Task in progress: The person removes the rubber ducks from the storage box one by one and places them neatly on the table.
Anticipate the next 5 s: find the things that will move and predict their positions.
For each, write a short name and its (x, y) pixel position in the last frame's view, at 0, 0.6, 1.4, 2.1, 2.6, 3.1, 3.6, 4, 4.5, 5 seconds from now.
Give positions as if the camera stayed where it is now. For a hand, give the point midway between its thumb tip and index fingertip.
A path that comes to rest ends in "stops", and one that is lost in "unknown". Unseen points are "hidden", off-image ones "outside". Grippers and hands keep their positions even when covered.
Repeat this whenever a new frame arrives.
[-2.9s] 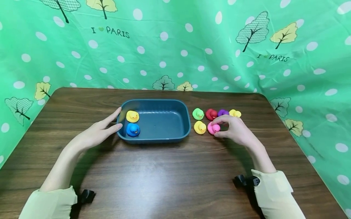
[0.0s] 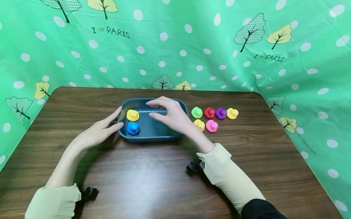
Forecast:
blue rubber duck: (133, 128) (133, 128) (133, 128) (133, 128) (133, 128) (133, 128) (134, 128) (134, 127) (139, 124) (150, 119)
right hand: (153, 109) (141, 114) (135, 121) (135, 125) (135, 129) (136, 129) (136, 129) (136, 127) (141, 124) (153, 119)

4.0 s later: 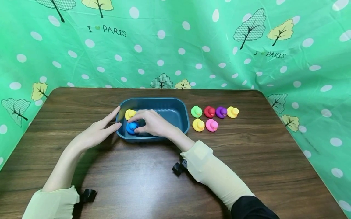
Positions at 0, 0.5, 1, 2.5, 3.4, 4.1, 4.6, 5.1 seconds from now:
blue rubber duck: (132, 128) (137, 124) (148, 119) (207, 108) (224, 114) (226, 121) (226, 124) (225, 124)
right hand: (134, 127) (139, 124) (151, 119) (213, 108) (231, 113) (233, 120) (232, 124) (232, 125)

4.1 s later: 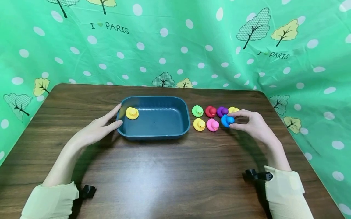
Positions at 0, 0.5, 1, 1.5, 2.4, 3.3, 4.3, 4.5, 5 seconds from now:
right hand: (234, 121) (234, 124) (234, 125) (233, 125) (233, 111) (200, 97) (158, 100) (153, 101) (142, 103)

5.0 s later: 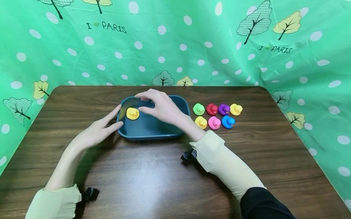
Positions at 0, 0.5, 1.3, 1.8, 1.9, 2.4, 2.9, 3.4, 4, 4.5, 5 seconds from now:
yellow rubber duck: (133, 114) (133, 114) (133, 113) (133, 114) (134, 115) (136, 113) (139, 111) (144, 108) (150, 104) (157, 100) (165, 98)
right hand: (141, 103) (135, 107) (135, 113) (137, 115) (137, 115) (139, 112) (143, 110) (148, 108) (155, 103) (163, 99) (171, 97)

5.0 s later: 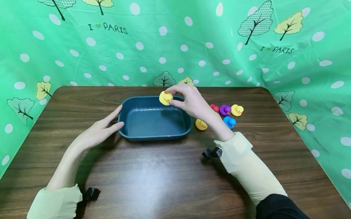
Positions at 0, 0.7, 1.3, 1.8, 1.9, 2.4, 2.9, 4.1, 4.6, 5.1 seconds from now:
yellow rubber duck: (166, 98) (180, 99) (190, 99) (201, 100) (203, 101) (213, 103) (222, 105) (237, 109) (243, 110) (245, 113)
right hand: (172, 97) (187, 99) (199, 99) (209, 101) (211, 101) (222, 103) (231, 105) (247, 108) (253, 110) (254, 113)

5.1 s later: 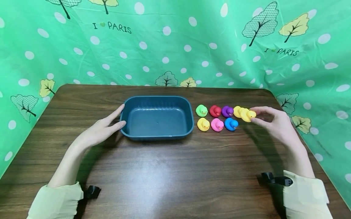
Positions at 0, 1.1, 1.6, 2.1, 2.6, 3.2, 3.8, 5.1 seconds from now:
yellow rubber duck: (248, 115) (245, 122) stops
right hand: (257, 115) (253, 122) (252, 123) (251, 124) (252, 124) (252, 124) (260, 115) (263, 114)

